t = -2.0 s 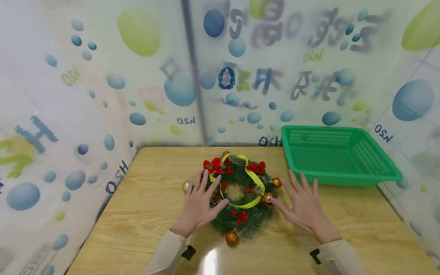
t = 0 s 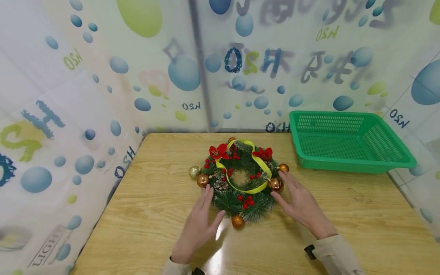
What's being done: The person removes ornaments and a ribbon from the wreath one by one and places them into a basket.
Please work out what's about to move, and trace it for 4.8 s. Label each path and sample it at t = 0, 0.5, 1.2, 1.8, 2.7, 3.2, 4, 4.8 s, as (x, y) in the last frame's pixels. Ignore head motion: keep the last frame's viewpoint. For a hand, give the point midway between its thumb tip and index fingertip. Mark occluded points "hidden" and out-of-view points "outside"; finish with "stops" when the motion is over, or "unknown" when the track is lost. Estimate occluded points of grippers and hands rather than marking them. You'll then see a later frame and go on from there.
large shiny copper ball ornament: (276, 185) (276, 184) (273, 176) (267, 168) (265, 174) (269, 168) (283, 158) (306, 146)
right hand: (272, 182) (272, 184) (270, 177) (263, 168) (261, 173) (266, 168) (280, 158) (304, 145)

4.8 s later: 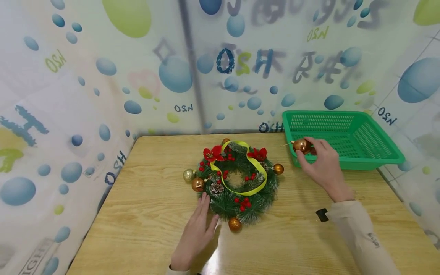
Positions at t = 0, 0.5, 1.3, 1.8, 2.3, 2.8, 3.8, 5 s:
large shiny copper ball ornament: (300, 146) (315, 141) (334, 135) (339, 133) (342, 132) (342, 130) (321, 132) (321, 132)
right hand: (298, 145) (311, 140) (330, 134) (337, 132) (336, 132) (337, 131) (334, 132) (309, 139)

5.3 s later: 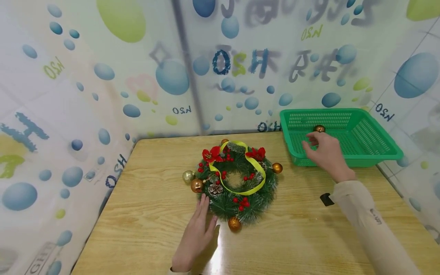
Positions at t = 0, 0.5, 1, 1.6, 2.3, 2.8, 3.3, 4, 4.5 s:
small shiny orange ball ornament: (277, 167) (277, 167) (277, 167) (278, 166) (278, 165) (277, 165) (272, 160) (279, 153) (287, 149)
right hand: (301, 139) (291, 145) (280, 151) (271, 161) (273, 167) (271, 166) (267, 161) (273, 154) (282, 149)

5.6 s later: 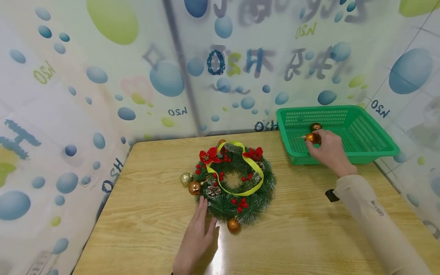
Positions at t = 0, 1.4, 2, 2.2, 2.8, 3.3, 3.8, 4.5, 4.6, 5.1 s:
small shiny orange ball ornament: (311, 137) (336, 128) (325, 152) hidden hidden hidden hidden hidden hidden hidden
right hand: (307, 138) (330, 129) (333, 128) (332, 129) (318, 135) (302, 146) (283, 159) (270, 172) (268, 174) (264, 173)

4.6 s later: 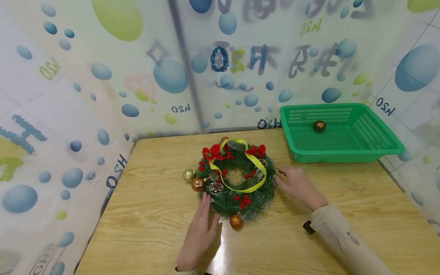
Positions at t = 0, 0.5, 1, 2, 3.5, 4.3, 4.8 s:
left hand: (210, 205) (211, 205) (215, 207) (223, 214) (192, 180) unknown
right hand: (271, 172) (267, 171) (267, 167) (268, 160) (265, 199) (263, 202) (261, 204)

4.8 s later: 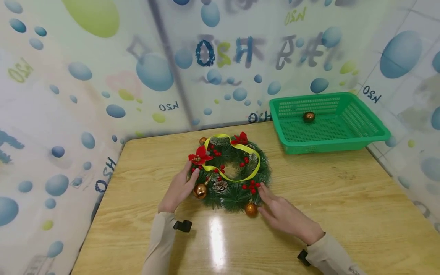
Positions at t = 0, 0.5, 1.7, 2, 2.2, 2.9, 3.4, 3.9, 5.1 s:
glittery orange ball ornament: (251, 209) (251, 209) (251, 209) (251, 209) (251, 209) (251, 209) (251, 209) (269, 175) (272, 172)
left hand: (191, 164) (190, 166) (192, 179) (193, 185) (194, 187) (197, 192) (201, 198) stops
right hand: (255, 198) (255, 192) (258, 173) (258, 169) (258, 168) (259, 165) (258, 164) (263, 164) (268, 168)

